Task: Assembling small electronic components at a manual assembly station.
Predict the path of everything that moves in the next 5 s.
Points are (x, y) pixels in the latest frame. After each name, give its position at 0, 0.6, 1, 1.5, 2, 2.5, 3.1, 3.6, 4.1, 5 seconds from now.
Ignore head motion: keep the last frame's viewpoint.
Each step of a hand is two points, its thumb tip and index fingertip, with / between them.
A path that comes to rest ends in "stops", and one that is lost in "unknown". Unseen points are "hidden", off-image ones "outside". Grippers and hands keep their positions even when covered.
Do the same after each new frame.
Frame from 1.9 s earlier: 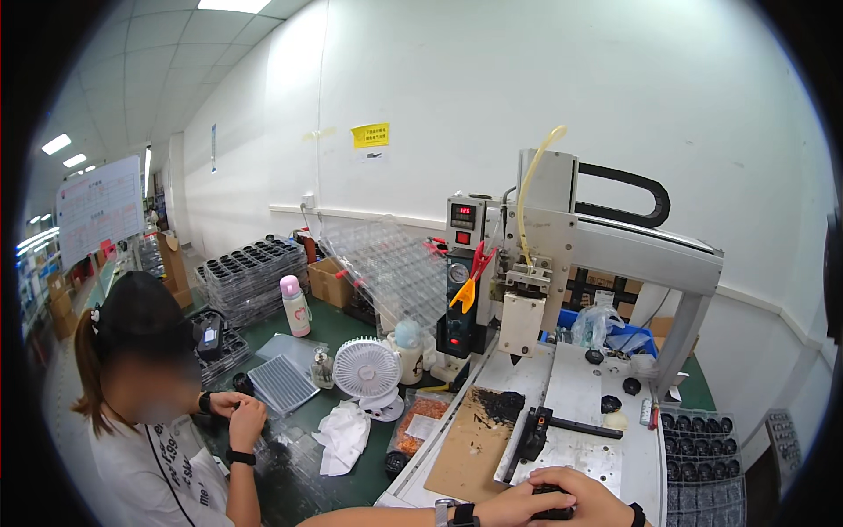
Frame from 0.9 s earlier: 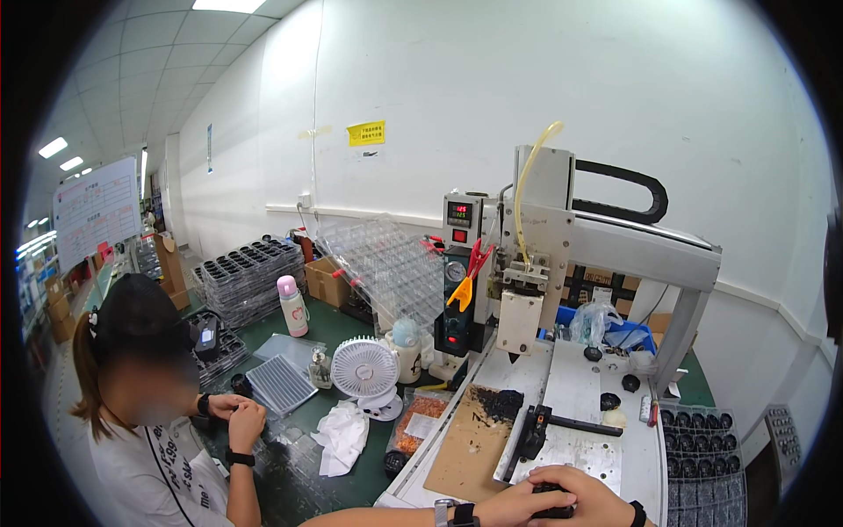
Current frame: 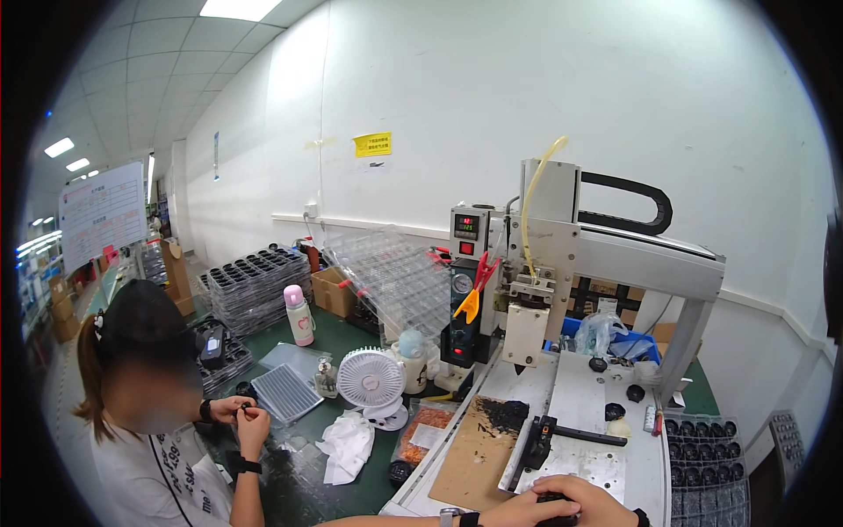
left hand: (575, 507)/(582, 502) (581, 505)/(587, 503) (585, 502)/(590, 505) (587, 501)/(593, 501) (585, 503)/(590, 500) (583, 504)/(590, 498) (575, 510)/(581, 504) (570, 516)/(573, 494) (565, 518)/(564, 491) (563, 521)/(567, 493)
right hand: outside/(542, 489) outside/(545, 491) outside/(549, 488) outside/(550, 488) outside/(546, 487) outside/(547, 487) outside/(539, 492) outside/(561, 476) outside outside

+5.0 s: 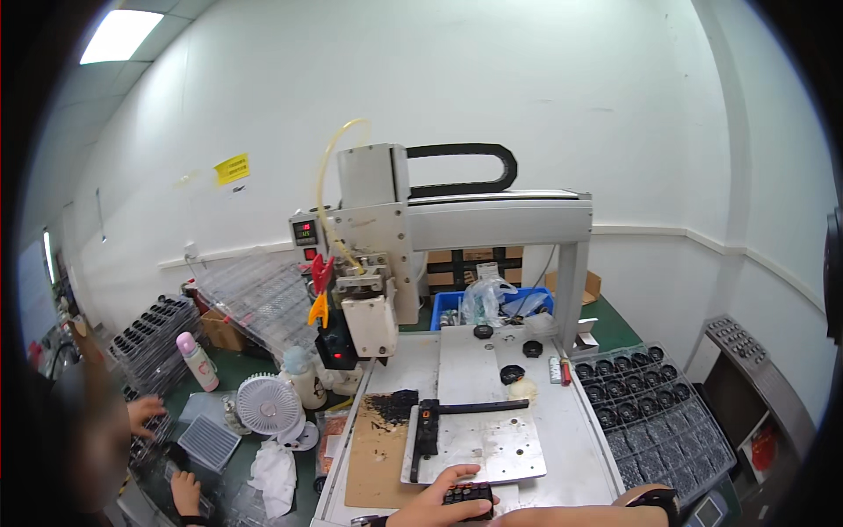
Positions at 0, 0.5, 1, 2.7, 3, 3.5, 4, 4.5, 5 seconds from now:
black fixture block with orange inserts: (468, 501) (476, 499) (482, 492) (490, 493) (458, 472) (459, 488) stops
left hand: (482, 500)/(481, 470) (493, 507)/(487, 471) (501, 503)/(496, 471) (510, 508)/(510, 475) (469, 483)/(477, 433) (476, 506)/(481, 441) (471, 503)/(479, 445) (480, 510)/(480, 445) (482, 515)/(473, 440)
right hand: outside outside outside outside outside/(441, 472) (464, 509)/(440, 471) (455, 514)/(438, 483) (454, 515)/(427, 487) (449, 519)/(432, 476)

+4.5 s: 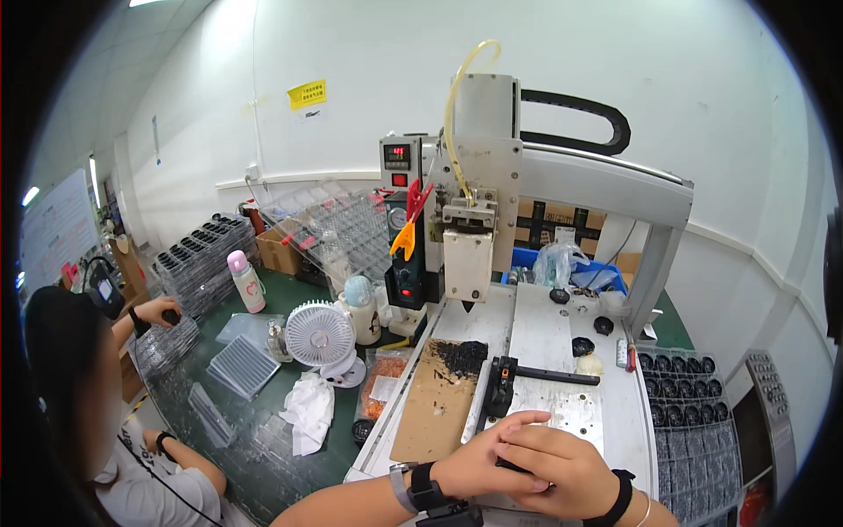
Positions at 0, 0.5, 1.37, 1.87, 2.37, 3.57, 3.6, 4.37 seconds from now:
black fixture block with orange inserts: (522, 462) (523, 460) (529, 460) (532, 457) (532, 455) (532, 445) stops
left hand: (539, 486)/(550, 415) (541, 492)/(548, 410) (558, 495)/(566, 458) (560, 489)/(562, 446) (565, 486)/(559, 452) (566, 476)/(559, 455) (567, 477)/(560, 457) (570, 477)/(566, 458)
right hand: (511, 488)/(498, 454) (508, 491)/(510, 443) (523, 503)/(503, 466) (528, 485)/(507, 456) (532, 482)/(507, 454) (540, 473)/(509, 448) stops

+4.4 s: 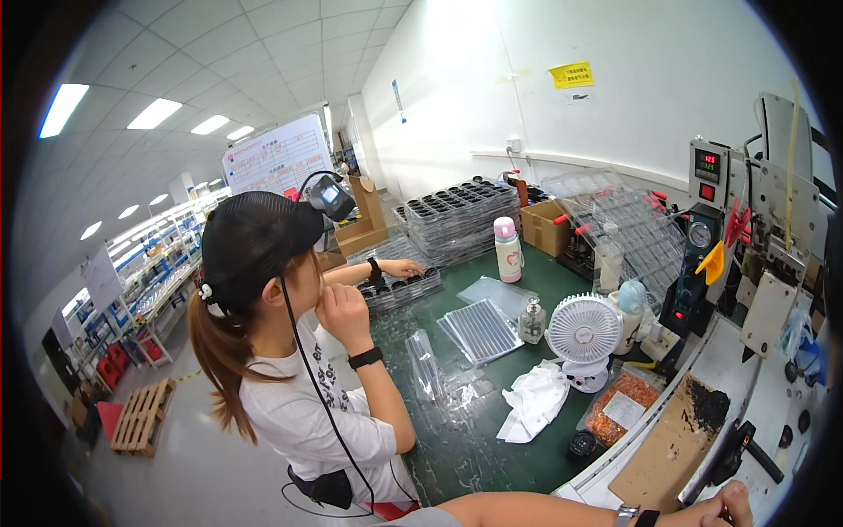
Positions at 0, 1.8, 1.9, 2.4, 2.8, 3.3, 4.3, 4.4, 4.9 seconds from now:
black fixture block with orange inserts: (722, 516) (724, 522) (721, 526) outside outside outside hidden hidden hidden
right hand: outside/(711, 514) outside/(710, 519) outside outside outside outside unknown

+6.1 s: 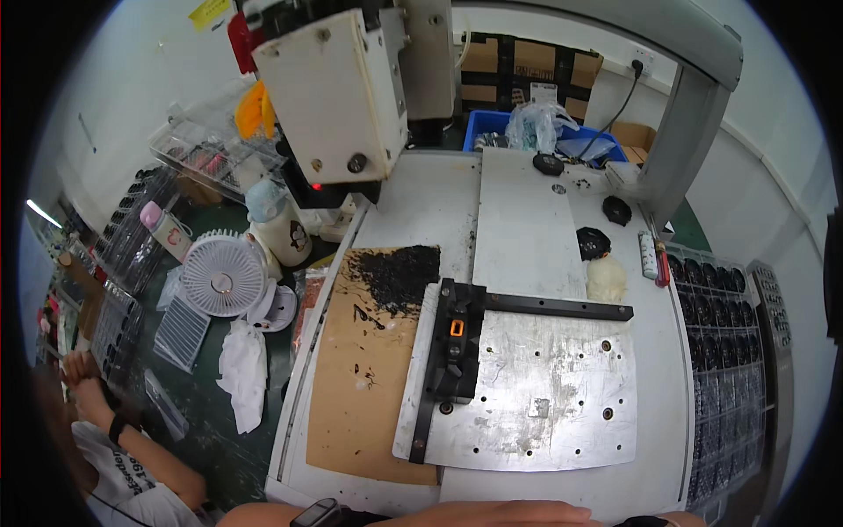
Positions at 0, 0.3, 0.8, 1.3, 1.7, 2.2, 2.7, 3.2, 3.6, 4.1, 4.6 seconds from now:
left hand: outside outside outside (534, 505)/(551, 516) (539, 483)/(554, 475) (532, 501)/(547, 494) outside/(599, 437) (577, 515)/(593, 475) (583, 488)/(569, 336) (585, 506)/(607, 438) (577, 491)/(582, 377)
right hand: (549, 523)/outside (558, 482)/(596, 483) outside outside outside/(452, 518) outside/(449, 521) (499, 521)/(487, 499) (510, 515)/(496, 497) (515, 513)/(492, 481) (511, 515)/(503, 480) (518, 520)/(509, 494)

